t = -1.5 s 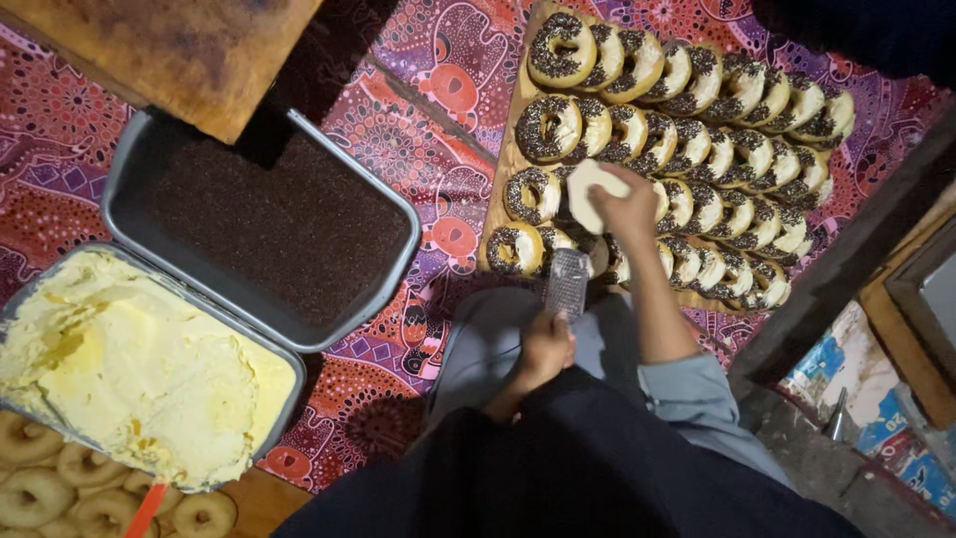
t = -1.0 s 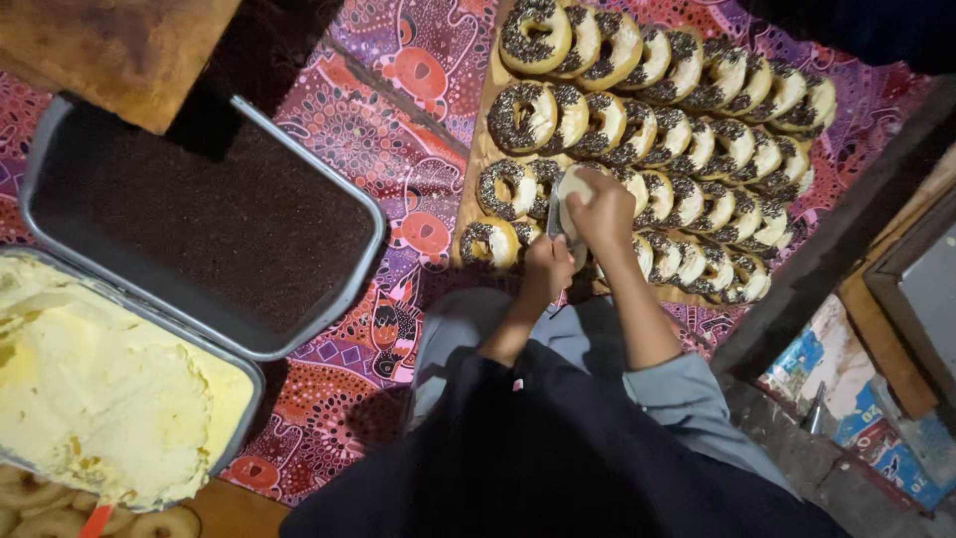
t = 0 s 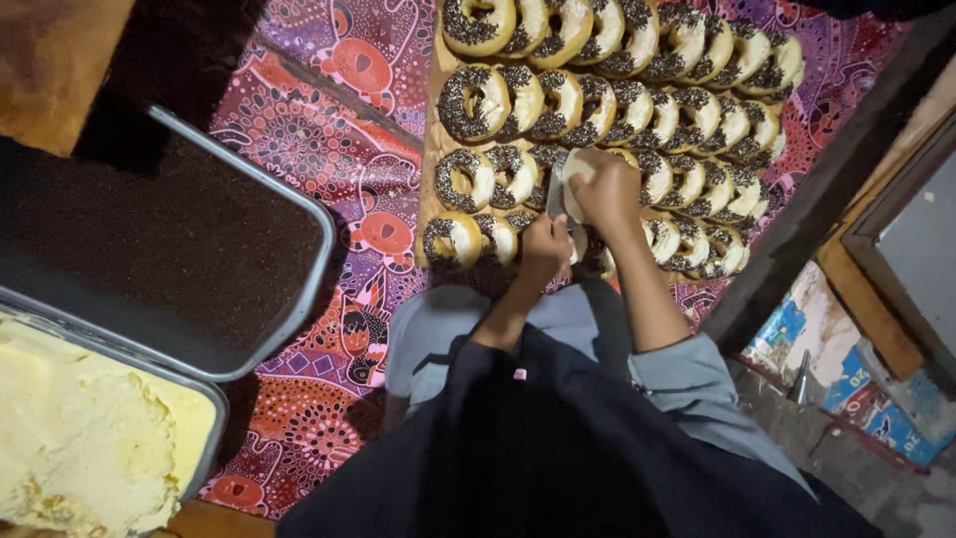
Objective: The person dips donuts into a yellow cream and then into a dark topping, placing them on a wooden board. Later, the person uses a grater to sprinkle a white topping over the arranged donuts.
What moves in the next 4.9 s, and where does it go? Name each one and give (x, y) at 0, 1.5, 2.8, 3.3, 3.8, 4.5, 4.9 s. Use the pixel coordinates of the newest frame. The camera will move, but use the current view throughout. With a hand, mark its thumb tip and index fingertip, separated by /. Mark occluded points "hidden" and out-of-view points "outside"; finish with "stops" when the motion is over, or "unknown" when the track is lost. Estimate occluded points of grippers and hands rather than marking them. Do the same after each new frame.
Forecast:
small metal hand grater: (557, 191) (622, 256) (641, 187) (645, 278) (485, 280) (631, 347) (743, 331)
pale cheese block: (578, 182) (645, 190) (676, 184) (675, 180) (767, 285) (883, 424) (877, 403)
left hand: (566, 217)/(566, 238) (622, 289)/(617, 286) (645, 215)/(638, 229) (637, 302)/(631, 323) (478, 329)/(486, 345) (607, 387)/(595, 403) (710, 369)/(698, 379)
right hand: (577, 176)/(582, 154) (645, 180)/(650, 158) (671, 174)/(678, 151) (677, 168)/(683, 149) (792, 291)/(789, 252) (891, 434)/(915, 412) (897, 416)/(904, 387)

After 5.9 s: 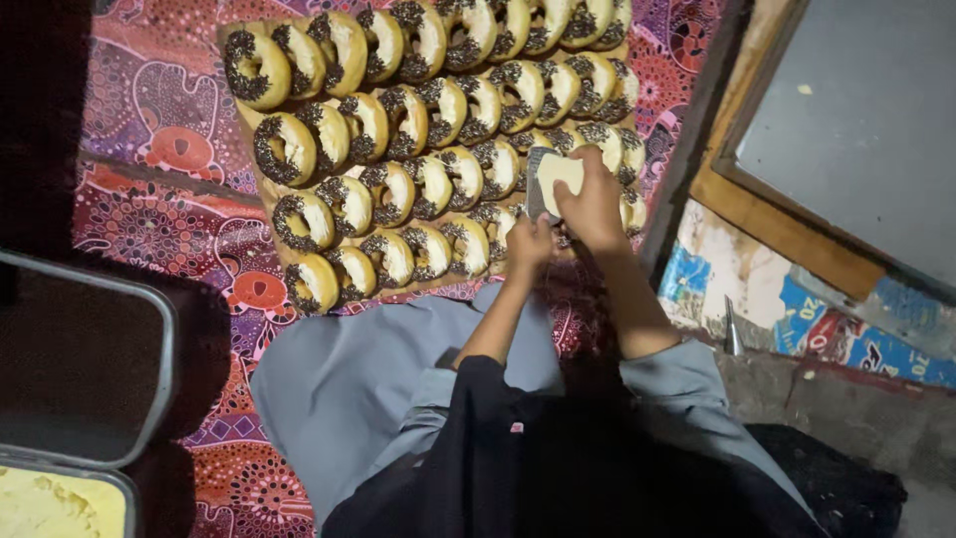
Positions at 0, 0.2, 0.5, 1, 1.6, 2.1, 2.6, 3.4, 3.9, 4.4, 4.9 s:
small metal hand grater: (539, 184) (538, 181) (546, 191) (564, 266) (565, 172) (578, 258) (582, 180) (570, 282) (358, 219) (329, 164) (377, 203)
pale cheese block: (562, 181) (554, 166) (556, 163) (601, 159) (581, 164) (595, 166) (614, 171) (639, 160) (429, 202) (310, 154) (367, 156)
left hand: (548, 213)/(545, 231) (550, 210)/(552, 224) (562, 219)/(551, 230) (560, 301)/(559, 309) (572, 201)/(571, 213) (578, 288)/(575, 300) (589, 209)/(589, 227) (557, 314)/(559, 327) (358, 256)/(378, 278) (349, 196)/(354, 217) (381, 233)/(390, 255)
right hand: (560, 181)/(575, 155) (556, 167)/(567, 143) (559, 162)/(570, 140) (601, 159)/(621, 137) (582, 166)/(595, 143) (598, 158)/(613, 135) (614, 170)/(629, 146) (639, 157)/(656, 142) (426, 202)/(441, 175) (304, 145)/(306, 118) (363, 153)/(372, 121)

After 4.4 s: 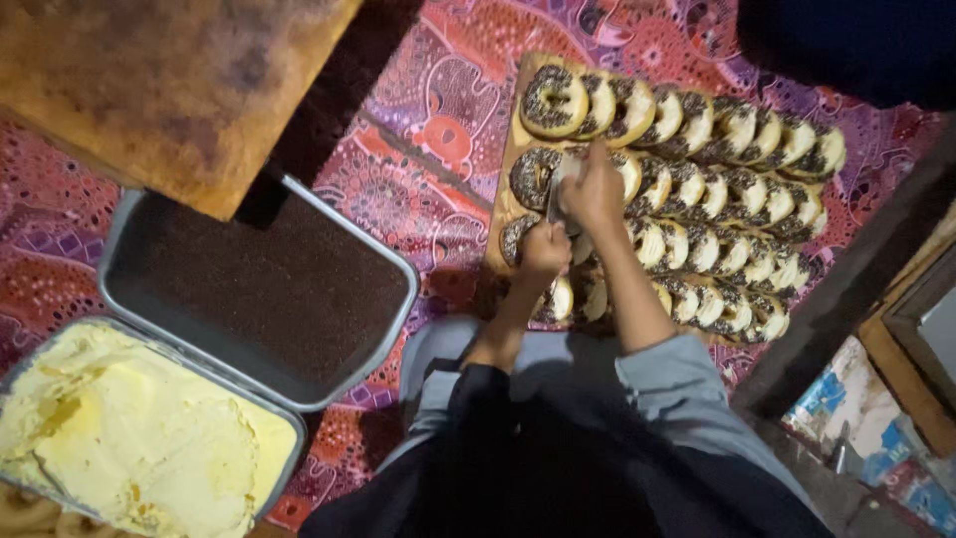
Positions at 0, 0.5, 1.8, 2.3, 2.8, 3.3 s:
small metal hand grater: (559, 194) (592, 238) (630, 271) (620, 220) (632, 257) (648, 249)
pale cheese block: (572, 184) (635, 200) (644, 182) (660, 224) (643, 189) (722, 225)
left hand: (564, 225)/(562, 244) (588, 264)/(586, 285) (622, 294)/(620, 315) (616, 248)/(621, 275) (623, 285)/(619, 306) (637, 275)/(638, 310)
right hand: (570, 175)/(583, 155) (635, 197)/(651, 174) (644, 178)/(658, 158) (663, 220)/(680, 200) (641, 182)/(654, 162) (730, 219)/(743, 200)

